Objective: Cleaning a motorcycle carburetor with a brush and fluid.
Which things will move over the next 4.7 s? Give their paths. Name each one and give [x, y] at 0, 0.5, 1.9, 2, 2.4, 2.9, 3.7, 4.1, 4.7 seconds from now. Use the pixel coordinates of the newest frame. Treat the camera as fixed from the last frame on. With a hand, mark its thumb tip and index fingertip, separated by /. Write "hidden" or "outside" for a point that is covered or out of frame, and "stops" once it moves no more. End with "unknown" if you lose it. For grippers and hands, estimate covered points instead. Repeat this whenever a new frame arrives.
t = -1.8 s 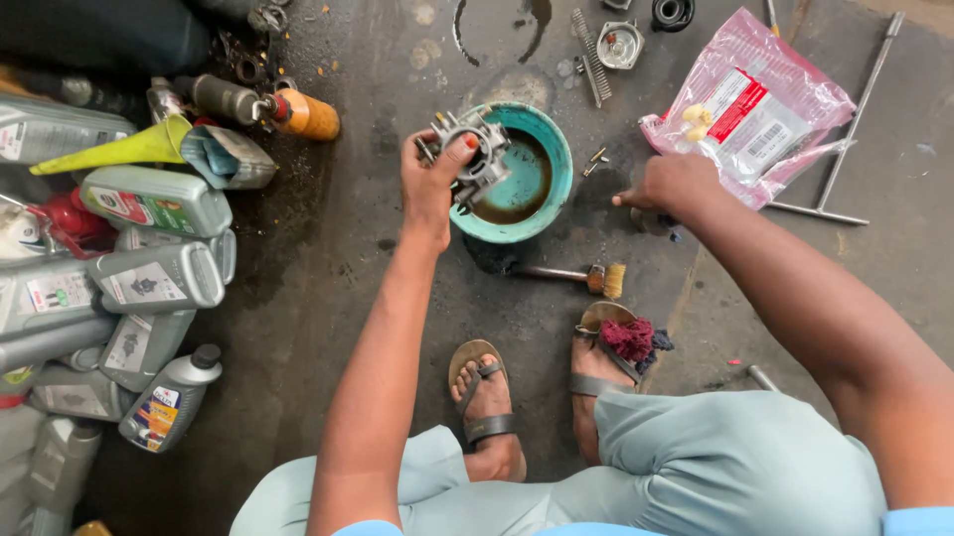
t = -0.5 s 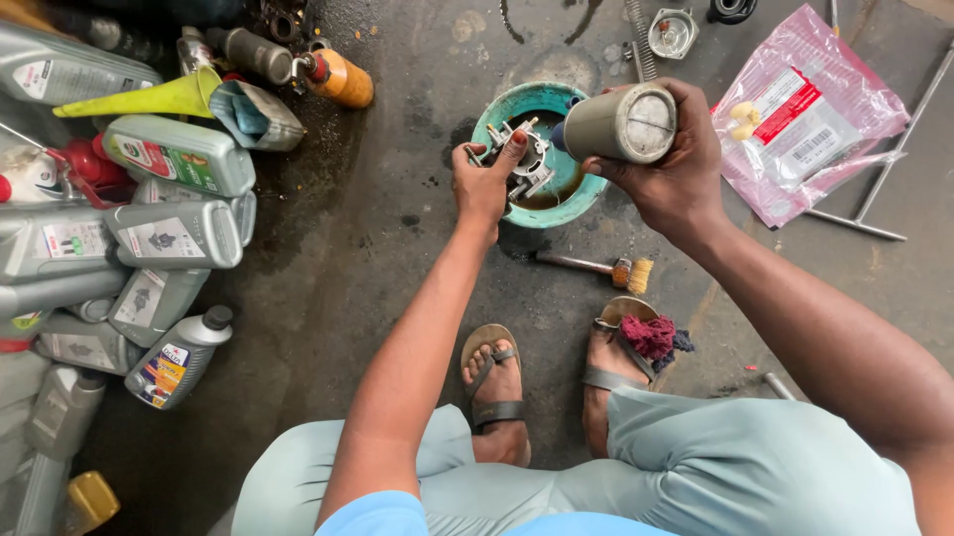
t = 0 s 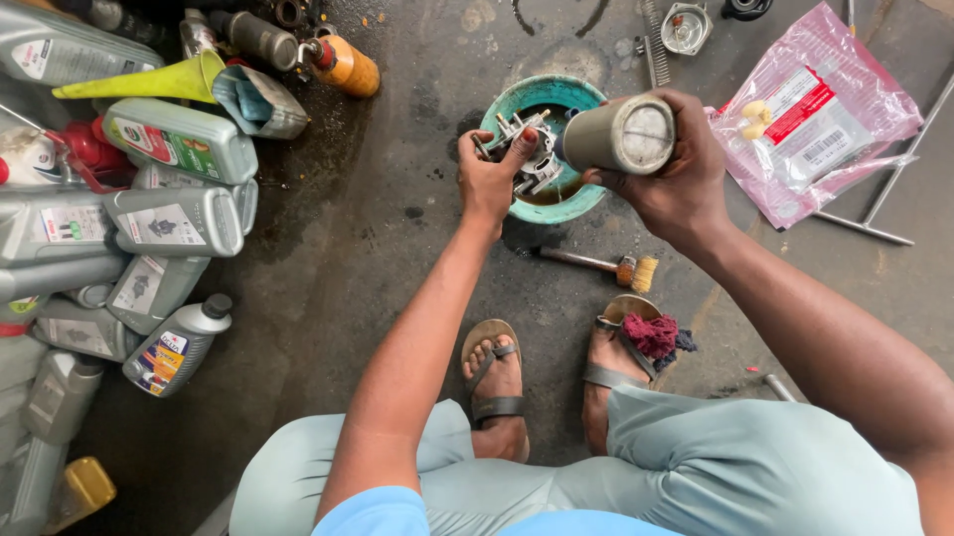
silver metal carburetor: [526, 152] [527, 151] [550, 154] [550, 156] [556, 161] [556, 165] [535, 162] [535, 163] [532, 154]
grey squeeze bottle with blue nozzle: [614, 137] [608, 152] [643, 128] [639, 133] [649, 123] [634, 130] [611, 169] [605, 169] [642, 155]
left hand: [528, 136]/[493, 135] [531, 140]/[495, 132] [563, 191]/[537, 156] [564, 191]/[538, 158] [569, 195]/[543, 162] [562, 198]/[545, 166] [558, 199]/[520, 164] [563, 203]/[523, 163] [527, 149]/[500, 137]
right hand: [589, 180]/[641, 102] [582, 199]/[631, 119] [608, 179]/[673, 103] [606, 183]/[671, 107] [605, 176]/[679, 96] [601, 174]/[671, 102] [579, 207]/[644, 128] [579, 205]/[639, 130] [605, 191]/[681, 126]

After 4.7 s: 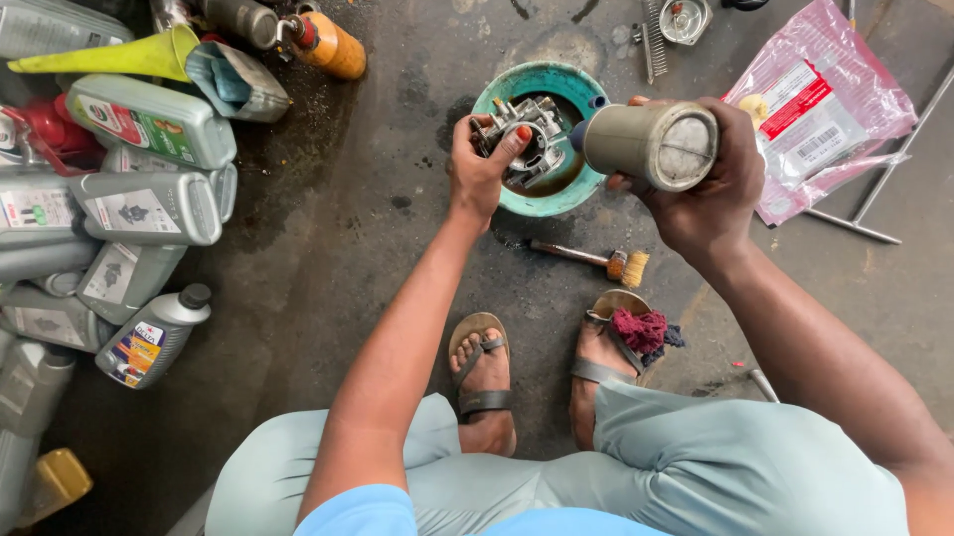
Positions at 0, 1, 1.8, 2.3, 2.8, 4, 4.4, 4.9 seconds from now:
silver metal carburetor: [528, 140] [527, 161] [521, 142] [522, 163] [528, 169] [532, 128] [521, 146] [524, 155]
grey squeeze bottle with blue nozzle: [645, 143] [610, 169] [686, 116] [627, 169] [612, 167] [719, 114] [684, 134] [639, 155]
left hand: [523, 135]/[494, 122] [496, 131]/[529, 138] [544, 140]/[483, 109] [497, 122]/[524, 137] [510, 130]/[529, 142] [545, 140]/[491, 134] [488, 115]/[516, 134] [492, 123]/[535, 149]
right hand: [605, 180]/[686, 114] [577, 192]/[630, 136] [675, 143]/[730, 99] [594, 204]/[663, 150] [586, 197]/[645, 140] [743, 133]/[746, 104] [673, 171]/[734, 110] [608, 197]/[685, 132]

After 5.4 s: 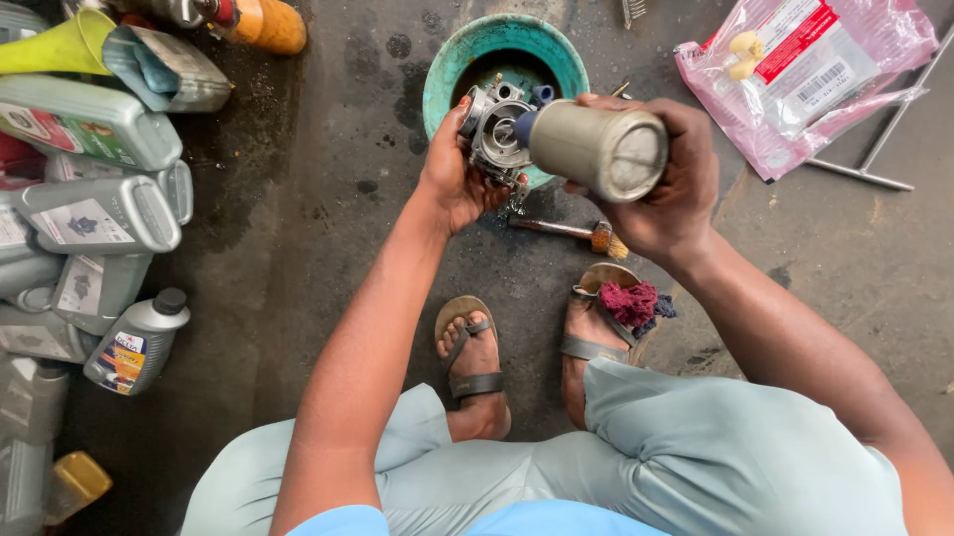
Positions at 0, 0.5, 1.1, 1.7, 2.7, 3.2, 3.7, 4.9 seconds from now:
silver metal carburetor: [498, 131] [498, 132] [492, 120] [483, 118] [512, 116] [502, 107] [489, 107] [470, 126]
grey squeeze bottle with blue nozzle: [593, 146] [602, 157] [681, 99] [636, 139] [667, 187] [676, 202] stops
paintbrush with dark handle: [574, 232] [574, 232] [574, 232] [574, 232] [574, 232] [567, 238] [619, 168] [592, 163]
left hand: [462, 97]/[518, 125] [460, 101]/[518, 128] [449, 102]/[523, 112] [432, 101]/[522, 116] [471, 101]/[526, 104] [445, 85]/[516, 109] [462, 111]/[501, 99] [419, 119]/[487, 128]
right hand: [564, 188]/[637, 114] [571, 195]/[649, 125] [690, 135]/[717, 79] [604, 180]/[690, 101] [632, 203]/[638, 181] [574, 254]/[572, 243] [569, 181]/[584, 165] [560, 185]/[552, 163]

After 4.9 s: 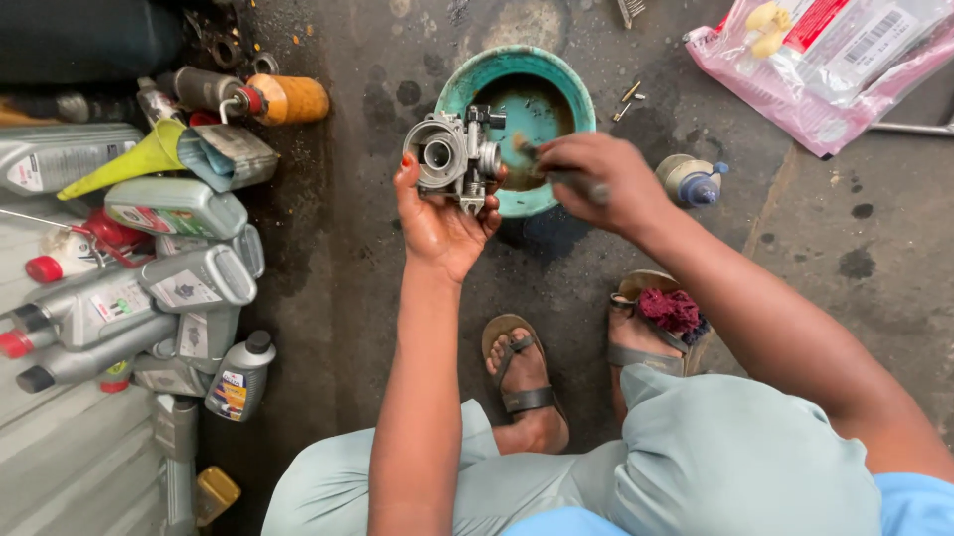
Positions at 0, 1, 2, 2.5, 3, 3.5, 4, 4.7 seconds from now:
silver metal carburetor: [453, 155] [459, 154] [429, 160] [441, 156] [438, 160] [435, 169] [432, 180] [463, 140]
paintbrush with dark handle: [559, 171] [586, 162] [551, 152] [570, 186] [568, 167] [561, 180] [579, 203] [579, 186]
left hand: [403, 162]/[473, 151] [433, 171]/[459, 146] [400, 175]/[428, 151] [404, 177]/[440, 149] [418, 173]/[444, 146] [404, 183]/[434, 152] [394, 207]/[433, 158] [438, 157]/[470, 138]
right hand: [555, 190]/[541, 171] [542, 193]/[539, 173] [527, 165]/[522, 146] [529, 199]/[531, 181] [528, 187]/[524, 170] [519, 186]/[514, 166] [538, 221]/[532, 201] [545, 189]/[544, 173]

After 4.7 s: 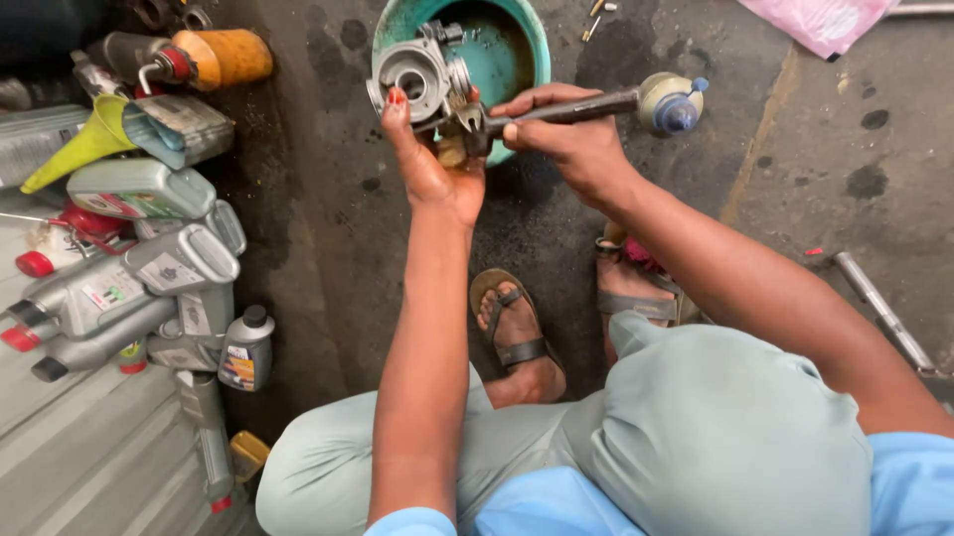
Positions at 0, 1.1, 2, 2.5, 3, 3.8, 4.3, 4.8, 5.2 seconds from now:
silver metal carburetor: [419, 82] [372, 107] [379, 104] [390, 126] [344, 140] [370, 123] [379, 132] [400, 139] [392, 130]
paintbrush with dark handle: [537, 118] [571, 103] [512, 151] [519, 160] [508, 175] [514, 130] [528, 135] [537, 135] [494, 160]
left hand: [390, 107]/[430, 79] [343, 136]/[397, 89] [355, 145]/[401, 90] [330, 141]/[417, 99] [287, 142]/[356, 106] [326, 127]/[389, 106] [323, 131]/[408, 108] [346, 131]/[426, 117] [336, 129]/[417, 116]
right hand: [515, 127]/[513, 109] [548, 127]/[542, 102] [479, 155]/[477, 131] [510, 172]/[501, 159] [500, 181]/[490, 175] [521, 143]/[497, 117] [505, 140]/[507, 129] [495, 130]/[501, 112] [485, 148]/[479, 141]

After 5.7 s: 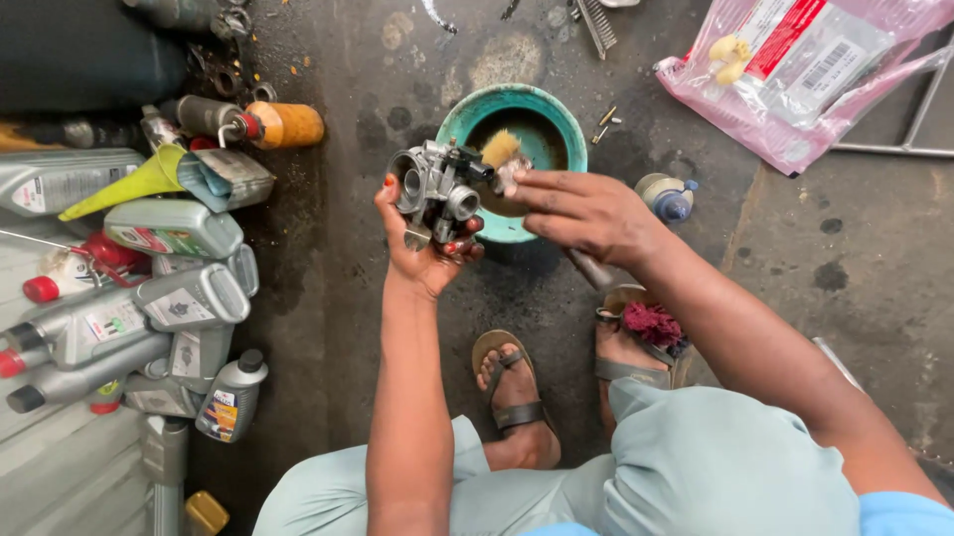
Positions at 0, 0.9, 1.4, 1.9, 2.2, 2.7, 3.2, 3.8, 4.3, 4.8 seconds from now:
silver metal carburetor: [437, 189] [445, 184] [434, 185] [417, 172] [433, 173] [453, 181] [457, 181] [456, 189] [437, 168] [449, 161]
paintbrush with dark handle: [546, 213] [530, 195] [536, 197] [510, 225] [593, 175] [542, 189] [540, 134] [553, 181] [515, 201] [555, 178]
left hand: [383, 179]/[462, 182] [406, 177]/[471, 174] [392, 178]/[456, 172] [400, 192]/[427, 171] [399, 192]/[444, 173] [430, 181]/[467, 169] [438, 188]/[477, 185] [429, 184]/[482, 186] [391, 175]/[465, 183] [441, 184]/[461, 176]
right hand: [545, 234]/[536, 225] [513, 209]/[519, 194] [528, 205]/[525, 188] [514, 225]/[498, 208] [544, 188]/[549, 166] [510, 188]/[517, 168] [521, 146]/[527, 126] [516, 179]/[523, 159] [519, 201]/[515, 183] [517, 203]/[515, 181]

